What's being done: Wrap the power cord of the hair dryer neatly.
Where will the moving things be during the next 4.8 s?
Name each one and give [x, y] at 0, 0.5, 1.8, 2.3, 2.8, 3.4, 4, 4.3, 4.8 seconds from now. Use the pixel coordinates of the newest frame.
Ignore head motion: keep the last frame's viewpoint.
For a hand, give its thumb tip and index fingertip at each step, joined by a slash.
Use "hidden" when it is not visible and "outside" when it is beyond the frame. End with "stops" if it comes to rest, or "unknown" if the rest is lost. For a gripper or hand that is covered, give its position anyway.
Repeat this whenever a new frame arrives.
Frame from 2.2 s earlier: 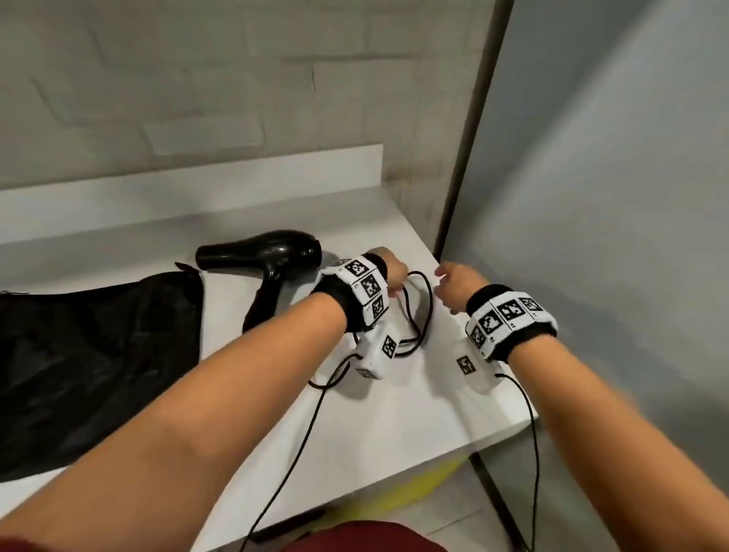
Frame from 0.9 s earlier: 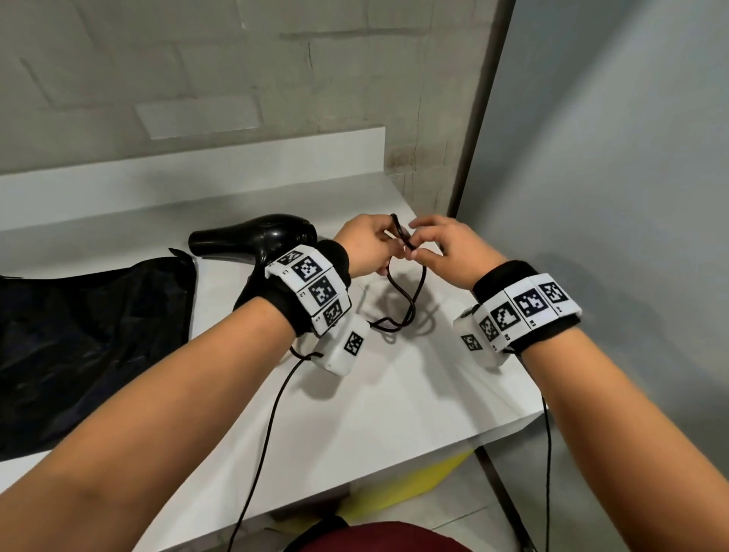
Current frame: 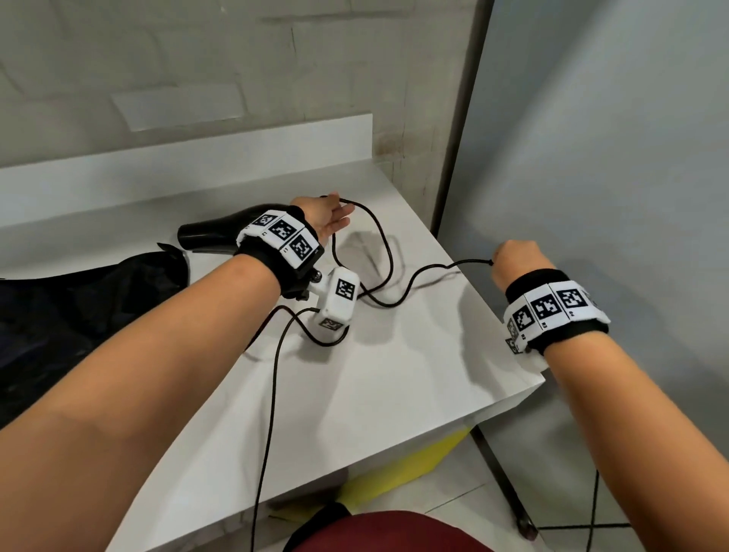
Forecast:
black hair dryer: [233, 229] [233, 229] [233, 229] [233, 229] [248, 235] [253, 276] [265, 258] [266, 249] [267, 262]
black power cord with plug: [387, 279] [372, 232] [336, 266] [321, 282] [335, 257] [318, 178] [263, 120] [247, 171] [253, 166]
left hand: [334, 196]/[339, 197] [398, 264]/[400, 254] [293, 259]/[303, 245] [305, 325]/[302, 344] [300, 267]/[312, 293] [250, 137]/[285, 134] [218, 86]/[248, 72] [201, 96]/[221, 69] [206, 58]/[264, 100]
right hand: [510, 264]/[505, 269] [440, 224]/[440, 236] [329, 334]/[325, 320] [327, 319]/[322, 325] [335, 266]/[329, 249] [261, 254]/[259, 225] [288, 159]/[281, 126] [276, 207]/[280, 204] [254, 149]/[253, 168]

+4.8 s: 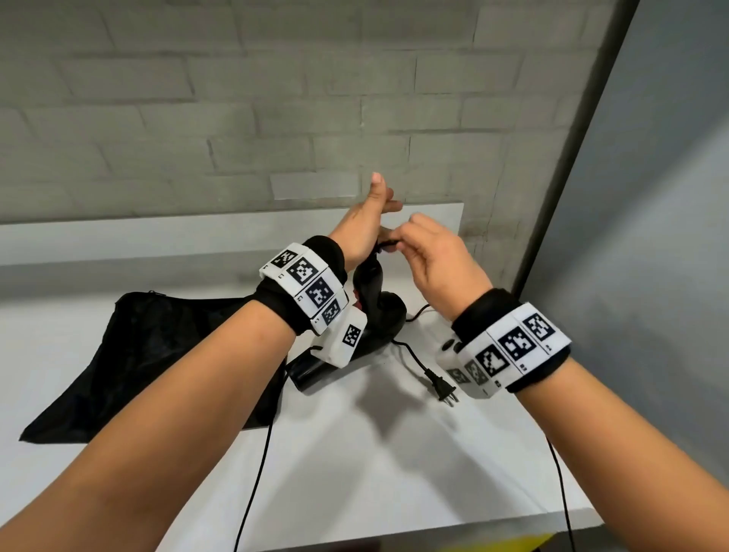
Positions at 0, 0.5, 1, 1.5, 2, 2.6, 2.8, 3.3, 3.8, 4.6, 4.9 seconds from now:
black power cord with plug: [385, 245] [399, 236] [406, 244] [378, 227] [381, 241] [402, 255] [392, 246] [389, 245] [381, 229] [375, 242] [401, 248]
left hand: [373, 172]/[397, 197] [396, 191]/[413, 242] [409, 196]/[401, 230] [350, 191]/[385, 195] [379, 199]/[397, 210] [404, 197]/[413, 268] [390, 202]/[389, 249] [392, 202]/[400, 237] [359, 191]/[381, 211] [370, 199]/[388, 205] [402, 188]/[420, 256]
right hand: [397, 236]/[387, 247] [408, 209]/[405, 231] [416, 203]/[406, 227] [432, 259]/[420, 274] [419, 251]/[395, 244] [390, 225]/[409, 238] [408, 234]/[396, 255] [410, 216]/[401, 248] [415, 251]/[404, 271] [407, 281]/[403, 286] [412, 231]/[405, 242]

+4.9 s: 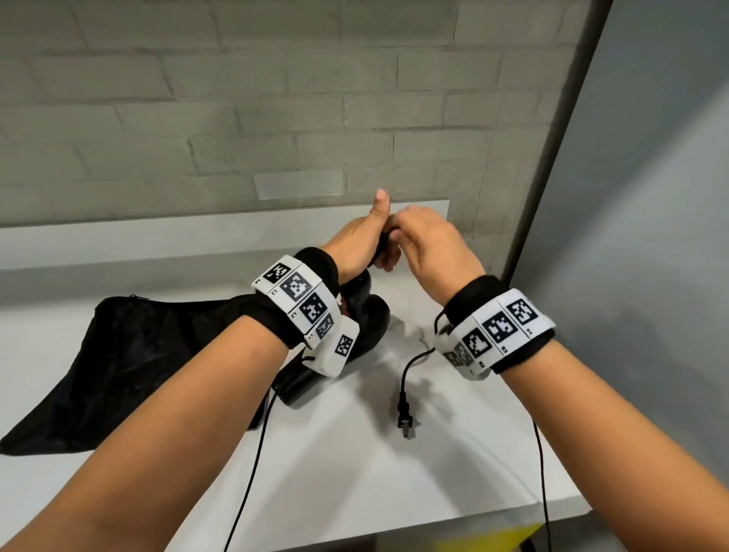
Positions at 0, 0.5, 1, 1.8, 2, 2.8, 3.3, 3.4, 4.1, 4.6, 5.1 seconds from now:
black power cord with plug: [383, 245] [376, 244] [367, 239] [357, 242] [357, 240] [358, 237] [363, 231] stops
left hand: [382, 185]/[402, 252] [367, 201]/[382, 239] [357, 202]/[375, 228] [349, 204]/[357, 230] [349, 193]/[356, 230] [347, 194]/[345, 228] [339, 189]/[341, 222] [338, 189]/[339, 220] [335, 190]/[337, 218] [328, 189]/[346, 223] [327, 192]/[348, 218]
right hand: [394, 227]/[387, 239] [400, 225]/[383, 232] [391, 227]/[376, 242] [385, 254]/[359, 206] [377, 211]/[361, 229] [372, 211]/[356, 215] [399, 280]/[408, 262] [401, 321]/[416, 324] [408, 338]/[407, 346] [378, 387]/[405, 380] [419, 341]/[421, 338]

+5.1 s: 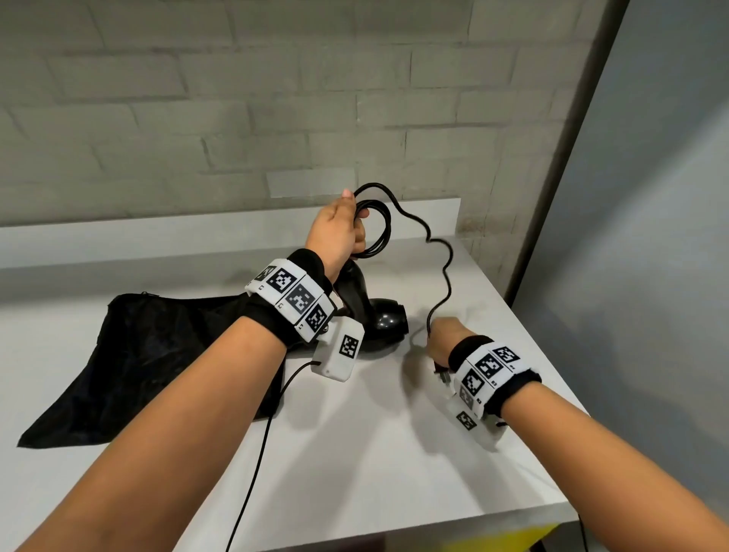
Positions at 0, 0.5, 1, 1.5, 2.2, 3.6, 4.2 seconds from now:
black power cord with plug: [377, 228] [375, 227] [372, 230] [377, 237] [372, 236] [376, 242] [392, 245]
left hand: [345, 188]/[366, 215] [348, 192]/[352, 212] [350, 190]/[349, 211] [364, 198]/[367, 216] [356, 193]/[375, 203] [379, 229]/[387, 222] [398, 218]/[401, 229]
right hand: [434, 339]/[435, 336] [415, 221]/[421, 214] [388, 237]/[386, 232] [386, 232]/[376, 190] [461, 320]/[462, 319] [389, 244]/[372, 245] [415, 176]/[408, 188]

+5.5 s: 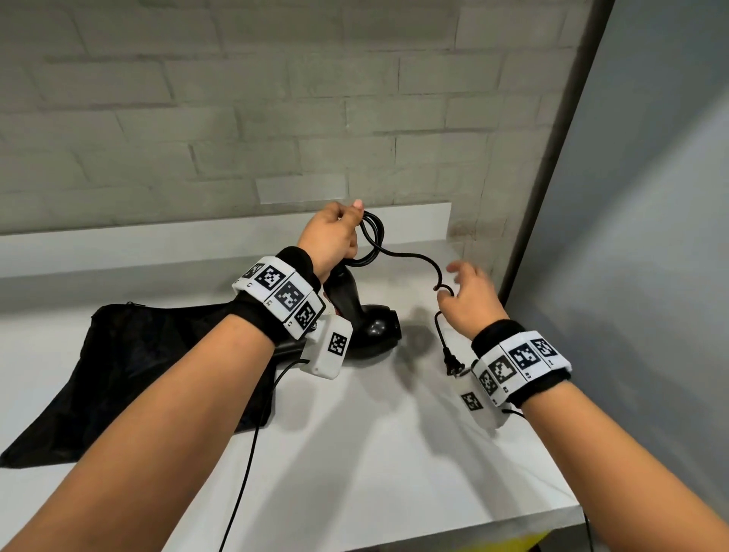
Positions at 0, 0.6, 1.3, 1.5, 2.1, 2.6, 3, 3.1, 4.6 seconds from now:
right hand: [443, 291]/[448, 268] [456, 345]/[457, 342] [389, 233]/[390, 223] [384, 241]/[376, 232] [366, 228]/[372, 201] [403, 252]/[406, 272] [400, 286]/[396, 270] [378, 270]/[367, 246] [369, 261]/[357, 258]

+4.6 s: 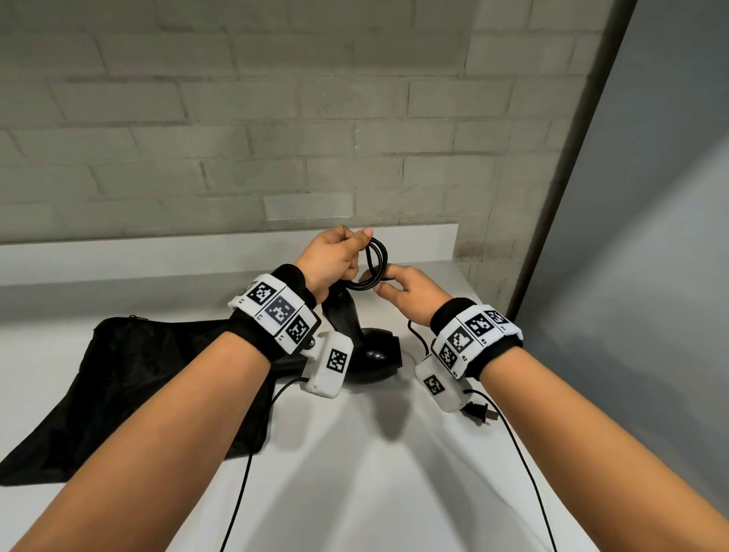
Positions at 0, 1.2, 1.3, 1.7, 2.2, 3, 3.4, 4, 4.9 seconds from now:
black power cord with plug: [369, 264] [363, 257] [365, 255] stops
left hand: [367, 228]/[357, 243] [357, 225]/[362, 241] [356, 224]/[358, 239] [355, 223]/[358, 238] [351, 217]/[357, 234] [350, 217]/[360, 233] [352, 215]/[361, 233] [358, 219]/[368, 233] [352, 218]/[371, 227]
right hand: [372, 285]/[360, 282] [382, 270]/[384, 278] [388, 297]/[388, 301] [427, 358]/[411, 350] [436, 360]/[425, 363] [432, 346]/[422, 350] [401, 254]/[405, 250] [370, 260]/[375, 257] [418, 302]/[412, 309]

